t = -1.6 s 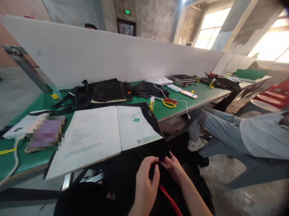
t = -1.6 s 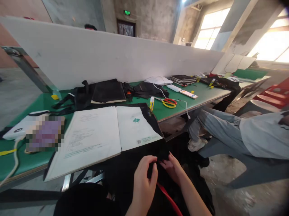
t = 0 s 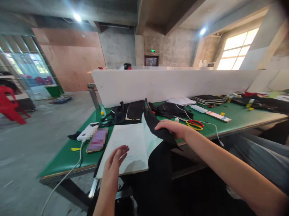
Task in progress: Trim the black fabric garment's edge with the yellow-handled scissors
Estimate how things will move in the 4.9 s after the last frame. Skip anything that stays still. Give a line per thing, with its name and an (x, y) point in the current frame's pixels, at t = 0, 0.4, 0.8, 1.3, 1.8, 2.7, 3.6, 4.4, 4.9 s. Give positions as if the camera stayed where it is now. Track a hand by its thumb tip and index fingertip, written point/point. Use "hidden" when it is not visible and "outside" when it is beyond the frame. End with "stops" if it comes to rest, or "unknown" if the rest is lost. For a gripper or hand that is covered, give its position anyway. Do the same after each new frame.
black floral fabric: hidden (120, 165) (122, 166) (119, 164) (120, 162) (124, 158) (121, 159) (118, 152) (117, 150)
book with white pages: (131, 146) (120, 157) (123, 158) (122, 156) (122, 154) (124, 152) (122, 153) (110, 150) (110, 150)
left hand: (121, 149)/(125, 147) (88, 171)/(100, 167) (86, 175)/(93, 176) (92, 166)/(96, 163) (99, 157)/(100, 151) (104, 139)/(103, 138) (111, 151)/(113, 147) (97, 165)/(102, 165) (98, 182)/(101, 175)

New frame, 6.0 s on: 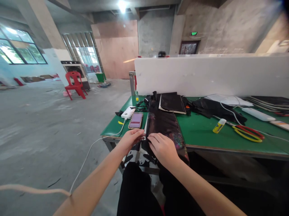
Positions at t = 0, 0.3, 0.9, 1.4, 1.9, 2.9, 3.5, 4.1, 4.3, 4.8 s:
black floral fabric: (165, 132) (165, 132) (167, 133) (167, 133) (167, 133) (165, 132) (166, 132) (167, 128) (170, 124) (180, 137)
book with white pages: (150, 131) (150, 131) (150, 131) (150, 131) (150, 131) (150, 131) (150, 131) (150, 146) (154, 145) (159, 143)
left hand: (144, 131)/(145, 132) (151, 134)/(147, 128) (152, 135)/(148, 129) (150, 139)/(147, 134) (150, 145)/(148, 141) (148, 142)/(149, 141) (147, 140)/(148, 138) (151, 131)/(155, 132) (161, 126)/(165, 128) (171, 121)/(176, 124)
right hand: (151, 141)/(148, 139) (151, 143)/(149, 139) (149, 145)/(150, 141) (150, 149)/(151, 144) (152, 144)/(151, 142) (153, 142)/(151, 141) (153, 142)/(151, 143) (158, 143)/(159, 134) (163, 135)/(164, 130) (184, 151)/(184, 142)

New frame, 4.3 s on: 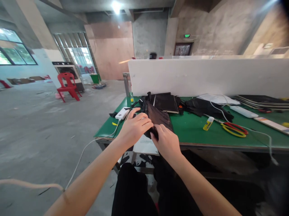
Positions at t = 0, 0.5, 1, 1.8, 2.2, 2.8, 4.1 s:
black floral fabric: (159, 122) (169, 135) (169, 132) (172, 131) (169, 125) (169, 125) (161, 119)
book with white pages: (145, 144) (150, 142) (152, 142) (154, 140) (152, 139) (152, 139) (147, 137)
left hand: (149, 124)/(153, 126) (158, 120)/(163, 122) (162, 123)/(169, 124) (169, 117)/(173, 116) (162, 122)/(162, 114) (162, 121)/(163, 119) (150, 116)/(153, 110)
right hand: (153, 133)/(154, 129) (173, 147)/(173, 140) (176, 142)/(174, 134) (170, 120)/(167, 119) (170, 121)/(167, 117) (171, 121)/(168, 115) (157, 127)/(153, 123)

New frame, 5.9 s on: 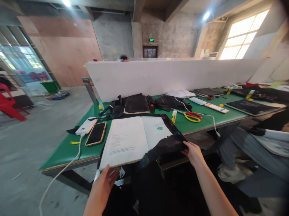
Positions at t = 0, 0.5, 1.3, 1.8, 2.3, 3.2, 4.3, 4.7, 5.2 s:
black floral fabric: (158, 158) (155, 162) (154, 169) (165, 170) (165, 174) (153, 179) (151, 180) (169, 183) (164, 175)
book with white pages: (135, 139) (130, 140) (128, 141) stops
right hand: (182, 142)/(182, 141) (180, 148)/(180, 147) (179, 162)/(183, 161) (182, 162)/(182, 163) (184, 162)/(182, 161) (187, 172)/(180, 165) (183, 175)/(179, 171) (183, 166)/(179, 171) (182, 162)/(179, 166)

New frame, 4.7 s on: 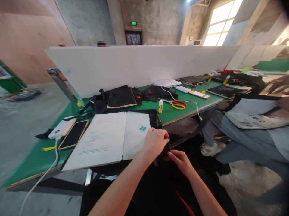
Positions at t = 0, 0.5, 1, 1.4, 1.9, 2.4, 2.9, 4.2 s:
black floral fabric: (156, 171) (151, 164) (151, 163) (151, 161) (150, 161) (152, 161) (140, 162) (141, 161)
left hand: (169, 139)/(169, 139) (165, 136)/(164, 134) (164, 135)/(164, 134) (164, 136)/(164, 134) (165, 137)/(163, 135) (165, 138)/(163, 135) (169, 138)/(172, 143) (159, 146)/(164, 155)
right hand: (169, 153)/(166, 158) (168, 149)/(165, 153) (173, 155)/(172, 149) (166, 145)/(163, 148) (165, 146)/(161, 150) (164, 138)/(162, 146) (165, 139)/(165, 147) (163, 134)/(165, 143)

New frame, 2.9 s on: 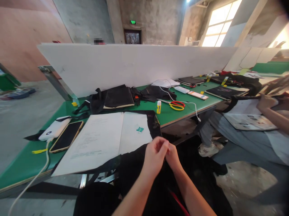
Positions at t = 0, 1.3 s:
left hand: (167, 142)/(170, 148) (157, 150)/(162, 158)

